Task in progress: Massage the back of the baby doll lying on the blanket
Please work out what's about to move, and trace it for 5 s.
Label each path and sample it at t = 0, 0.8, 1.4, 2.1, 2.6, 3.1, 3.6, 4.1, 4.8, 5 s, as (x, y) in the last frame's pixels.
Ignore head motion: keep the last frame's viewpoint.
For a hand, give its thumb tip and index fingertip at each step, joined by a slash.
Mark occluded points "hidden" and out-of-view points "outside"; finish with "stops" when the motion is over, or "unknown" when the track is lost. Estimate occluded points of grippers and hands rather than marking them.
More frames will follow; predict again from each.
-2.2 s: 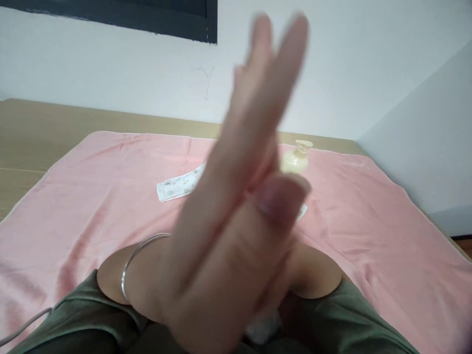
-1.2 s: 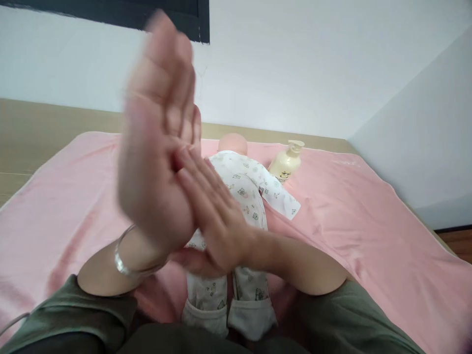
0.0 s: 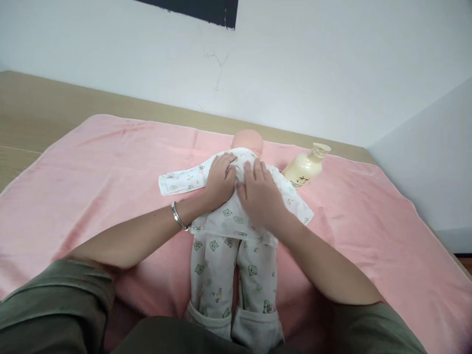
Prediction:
left hand: (231, 167)/(239, 157) (234, 169)/(240, 156) (234, 164)/(236, 152) (245, 175)/(243, 167) (243, 173)/(241, 175) (245, 175)/(242, 168) (241, 164)/(240, 164) (243, 174)/(242, 160) (241, 170)/(245, 166) (236, 157)/(239, 166)
right hand: (240, 180)/(246, 161) (243, 175)/(238, 157) (243, 178)/(241, 157) (252, 166)/(255, 163) (251, 164)/(255, 167) (255, 164)/(261, 158) (248, 169)/(253, 158) (249, 166)/(253, 155) (250, 168)/(252, 163) (242, 180)/(244, 163)

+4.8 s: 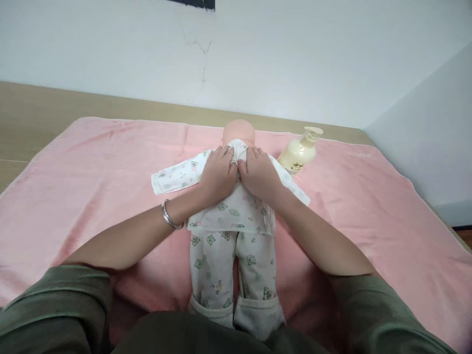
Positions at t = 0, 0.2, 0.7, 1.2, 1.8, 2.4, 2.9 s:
left hand: (233, 162)/(237, 158) (226, 149)/(230, 158) (228, 151)/(231, 158) (231, 155)/(231, 159) stops
right hand: (241, 159)/(244, 154) (234, 172)/(235, 155) (235, 175)/(240, 155) (237, 171)/(239, 156) (242, 159)/(242, 155) (241, 160)/(234, 146) (245, 162)/(235, 144)

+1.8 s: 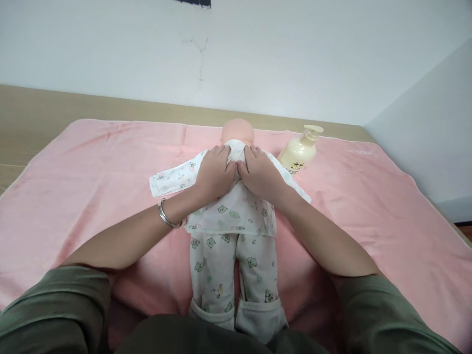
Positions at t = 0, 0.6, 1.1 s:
right hand: (242, 159)/(242, 155) (241, 160)/(233, 147) (244, 162)/(234, 144)

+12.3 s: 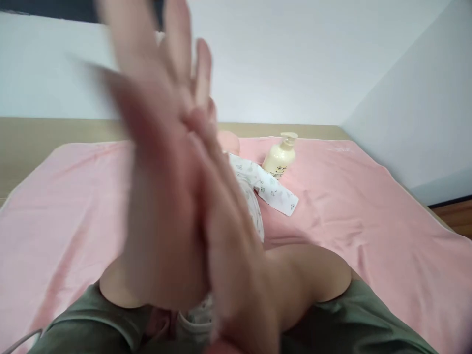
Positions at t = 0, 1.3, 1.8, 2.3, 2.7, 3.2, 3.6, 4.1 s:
baby doll in white patterned pajamas: (232, 221) (232, 221) (232, 221) (222, 227) stops

